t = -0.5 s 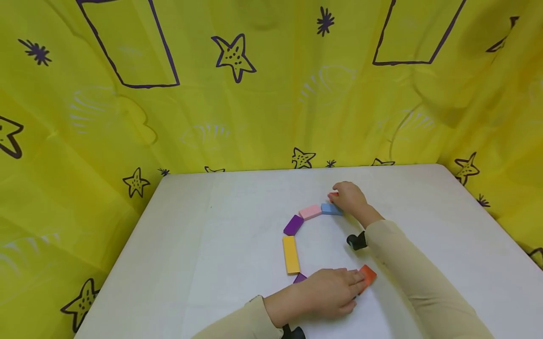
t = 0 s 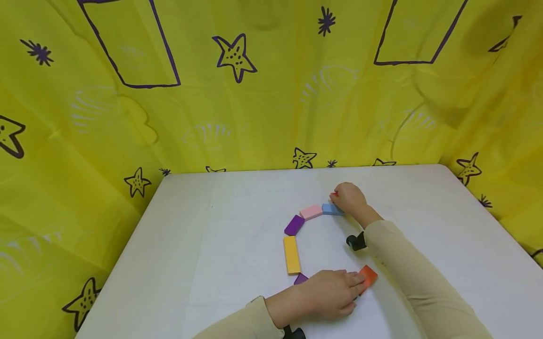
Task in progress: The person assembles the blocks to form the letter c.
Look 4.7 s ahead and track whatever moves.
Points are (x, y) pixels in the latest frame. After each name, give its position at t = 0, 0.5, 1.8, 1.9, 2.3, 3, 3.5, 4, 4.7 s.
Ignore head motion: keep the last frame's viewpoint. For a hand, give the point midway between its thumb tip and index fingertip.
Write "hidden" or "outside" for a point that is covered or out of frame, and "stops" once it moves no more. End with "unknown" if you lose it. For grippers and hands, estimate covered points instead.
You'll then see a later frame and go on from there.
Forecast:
small red block: (336, 194) (339, 194) (364, 211) (365, 213) (367, 220) (371, 229) (373, 234) (373, 241) (374, 249)
right hand: (338, 197) (341, 199) (365, 216) (365, 218) (367, 224) (371, 233) (372, 238) (373, 245) (375, 253)

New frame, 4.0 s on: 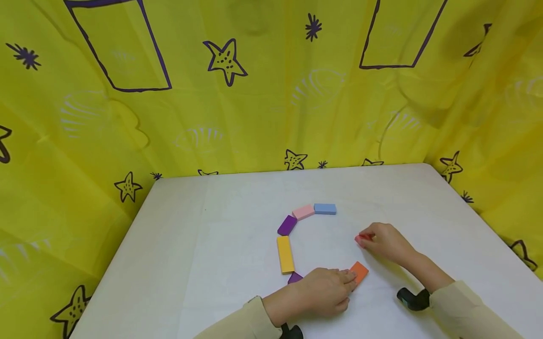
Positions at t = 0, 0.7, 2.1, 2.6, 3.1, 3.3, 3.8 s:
small red block: (363, 238) (364, 245) (364, 254) (364, 257) (365, 259) (365, 259) hidden
right hand: (363, 241) (365, 249) (365, 257) (365, 259) stops

